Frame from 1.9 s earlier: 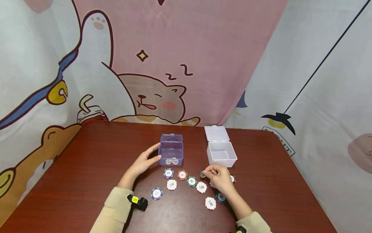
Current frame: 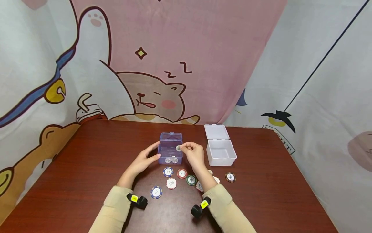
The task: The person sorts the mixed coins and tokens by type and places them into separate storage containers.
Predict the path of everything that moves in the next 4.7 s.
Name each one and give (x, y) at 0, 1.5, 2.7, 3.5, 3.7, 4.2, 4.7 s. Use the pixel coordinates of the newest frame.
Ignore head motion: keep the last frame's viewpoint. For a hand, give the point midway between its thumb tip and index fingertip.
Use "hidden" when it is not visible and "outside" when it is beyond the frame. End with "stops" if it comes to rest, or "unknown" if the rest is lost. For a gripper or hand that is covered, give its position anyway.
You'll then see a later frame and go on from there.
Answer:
silver coin: (178, 148) (172, 155) stops
right hand: (185, 147) (184, 147) (202, 166) (213, 171) stops

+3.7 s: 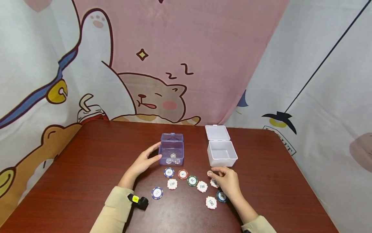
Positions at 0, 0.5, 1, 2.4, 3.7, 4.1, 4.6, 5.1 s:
silver coin: (210, 173) (209, 173) (209, 174) (202, 173) (182, 154) (180, 151) (177, 149) (176, 149)
right hand: (214, 173) (214, 175) (214, 175) (208, 174) (188, 154) (186, 150) (183, 148) (182, 149)

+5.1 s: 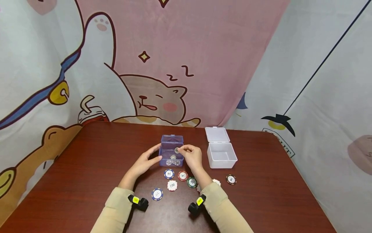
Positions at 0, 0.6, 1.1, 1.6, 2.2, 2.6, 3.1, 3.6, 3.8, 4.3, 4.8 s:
right hand: (183, 150) (183, 150) (183, 149) (185, 150) (195, 151) (207, 151) (225, 148) (237, 145) (241, 145) (242, 146) (239, 150)

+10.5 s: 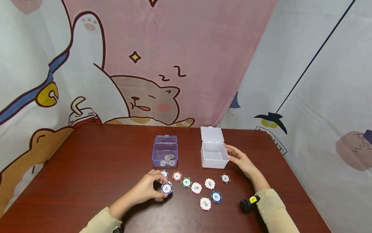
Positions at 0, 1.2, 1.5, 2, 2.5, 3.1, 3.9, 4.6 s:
blue and white poker chip: (166, 188) (190, 175) (193, 171) (198, 162) (205, 154) (209, 150) (211, 150) (208, 156)
left hand: (171, 191) (194, 178) (197, 174) (203, 165) (210, 156) (214, 152) stops

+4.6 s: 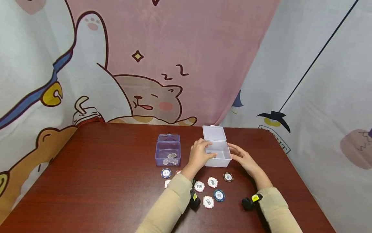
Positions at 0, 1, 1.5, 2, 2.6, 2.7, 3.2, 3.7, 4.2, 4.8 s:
white 100 poker chip: (199, 186) (199, 186) (199, 186) (199, 186) (199, 186) (199, 186) (199, 186) (201, 182) (205, 175) (210, 162)
left hand: (219, 149) (217, 163) (211, 176) (206, 185) (205, 189) (205, 189) (205, 189) (207, 184) (211, 176) (216, 163)

